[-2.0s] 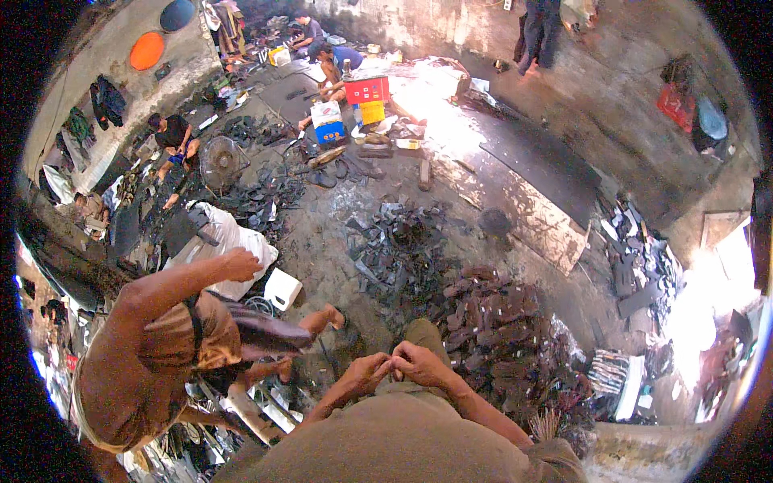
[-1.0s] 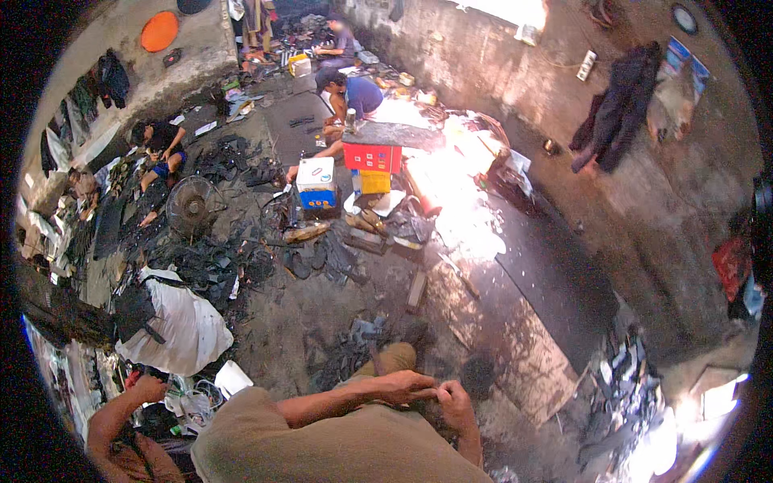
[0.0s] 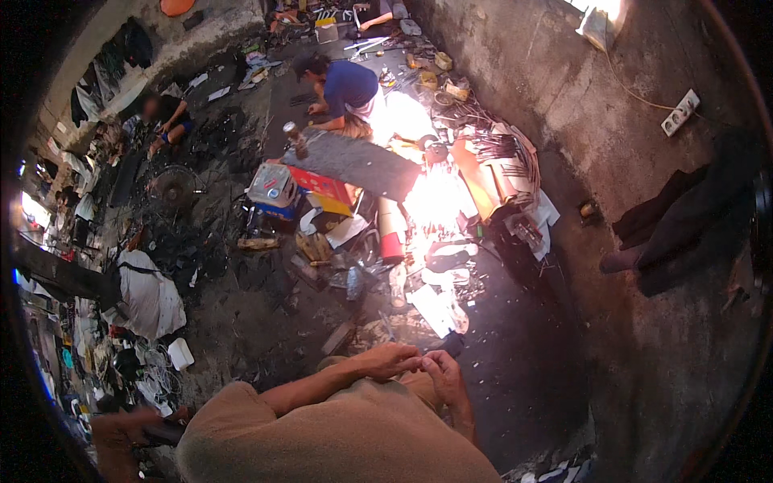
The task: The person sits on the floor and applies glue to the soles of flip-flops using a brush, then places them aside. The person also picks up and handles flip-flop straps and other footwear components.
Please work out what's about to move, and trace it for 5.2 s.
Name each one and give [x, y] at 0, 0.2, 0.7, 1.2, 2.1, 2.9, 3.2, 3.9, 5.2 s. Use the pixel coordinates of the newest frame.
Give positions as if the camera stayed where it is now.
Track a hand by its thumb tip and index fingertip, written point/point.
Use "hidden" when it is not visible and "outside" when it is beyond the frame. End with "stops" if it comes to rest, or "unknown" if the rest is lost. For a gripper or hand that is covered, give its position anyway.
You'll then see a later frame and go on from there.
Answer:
left hand: [423, 362]/[418, 363] [473, 345]/[461, 350] [509, 289]/[500, 298] [500, 226]/[498, 239] [503, 164]/[500, 173] [502, 156]/[504, 175] [494, 154]/[501, 175] [498, 148]/[508, 168] [512, 206]/[523, 207]
right hand: [428, 359]/[428, 360] [472, 344]/[470, 347] [503, 293]/[500, 299] [496, 235]/[498, 236] [505, 153]/[503, 164] [508, 145]/[503, 157] [511, 138]/[500, 149] [512, 147]/[505, 152] [519, 196]/[515, 204]

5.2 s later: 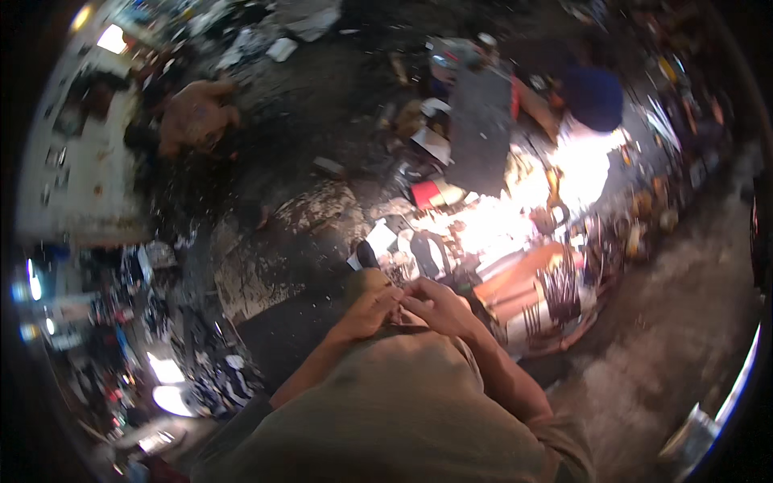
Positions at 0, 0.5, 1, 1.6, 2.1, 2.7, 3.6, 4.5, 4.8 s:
left hand: [395, 291]/[403, 308] [307, 235]/[329, 240] [236, 243]/[253, 242] [222, 193]/[227, 191] [210, 109]/[216, 109] [249, 43]/[254, 45] outside/[277, 1] outside outside
right hand: [404, 298]/[405, 297] [325, 233]/[330, 232] [235, 245]/[242, 241] [228, 188]/[232, 189] [209, 106]/[212, 109] [252, 46]/[255, 49] outside/[278, 3] outside outside

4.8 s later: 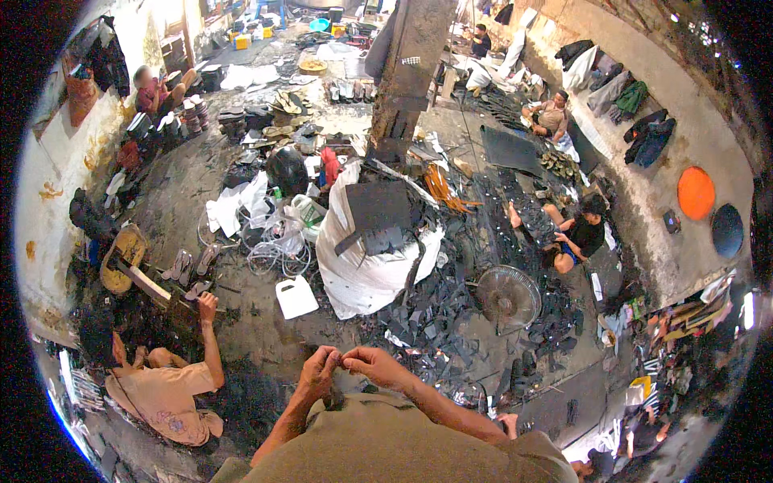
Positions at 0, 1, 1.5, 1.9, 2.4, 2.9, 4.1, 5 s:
left hand: [335, 354]/[337, 355] [267, 323]/[272, 322] [226, 292]/[229, 289] [225, 216]/[229, 216] [204, 143]/[209, 147] [181, 116]/[184, 116] [215, 60]/[215, 63] [259, 36]/[260, 38]
right hand: [344, 363]/[342, 362] [266, 321]/[267, 318] [225, 281]/[225, 284] [226, 208]/[227, 212] [208, 143]/[207, 146] [181, 112]/[180, 114] [216, 55]/[216, 58] [261, 33]/[261, 36]

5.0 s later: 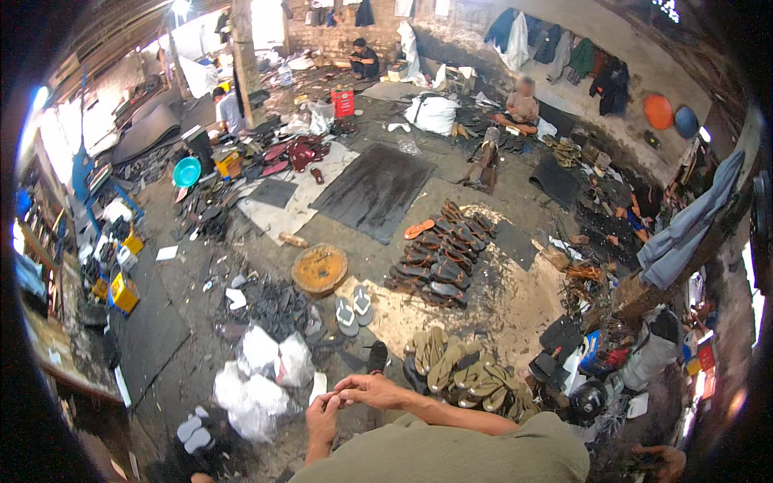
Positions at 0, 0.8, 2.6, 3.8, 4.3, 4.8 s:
small clear plastic bag of dark straps: hidden hidden [452, 87] [452, 87] [448, 96] [425, 86]
left hand: [337, 396]/[339, 393] [333, 236]/[327, 242] [383, 86]/[382, 90] [430, 82]/[431, 82] [446, 93]/[448, 95] [423, 82]/[426, 85]
right hand: [344, 393]/[337, 389] [409, 239]/[406, 243] [435, 122]/[436, 125] [432, 94]/[431, 96] [450, 91]/[450, 94] [456, 95]/[459, 94]

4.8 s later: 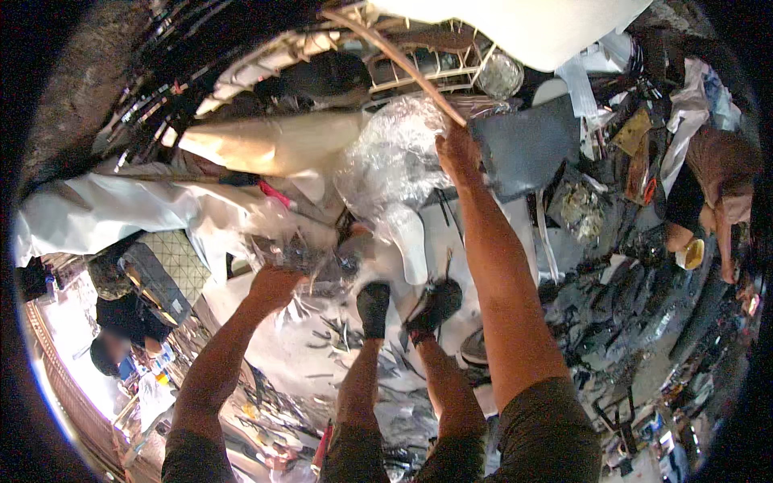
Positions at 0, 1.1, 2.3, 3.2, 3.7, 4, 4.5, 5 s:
large clear plastic bag of tan straps: [393, 157] [423, 293] hidden hidden outside outside hidden hidden
left hand: [292, 296]/[304, 273] [405, 289]/[418, 289] unknown
right hand: [438, 133]/[447, 109] [440, 343]/[446, 325] unknown

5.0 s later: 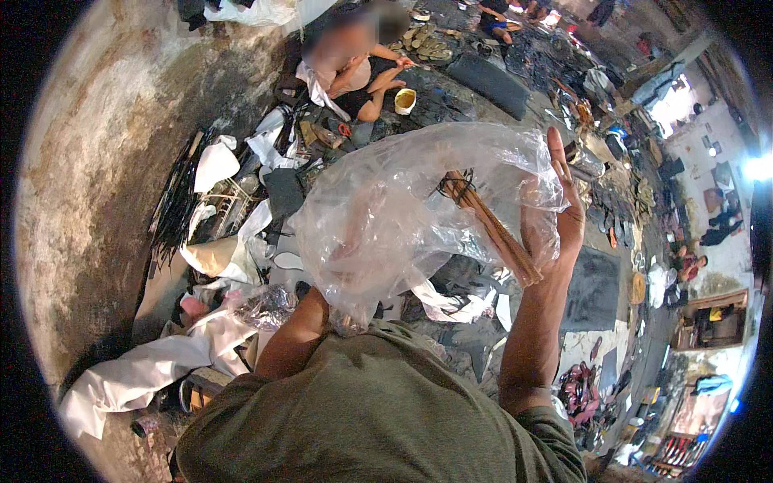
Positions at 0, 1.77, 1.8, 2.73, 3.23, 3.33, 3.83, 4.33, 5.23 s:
large clear plastic bag of tan straps: [423, 211] [435, 256] [435, 256] [413, 270] [427, 271] [438, 279] [528, 353] [584, 435] [621, 385]
right hand: [534, 172]/[557, 136] [540, 289]/[536, 268] [540, 291]/[535, 269] [527, 319]/[525, 297] [540, 326]/[518, 308] [544, 329]/[527, 300] [609, 418]/[621, 389] outside/[611, 475] [635, 421]/[641, 414]

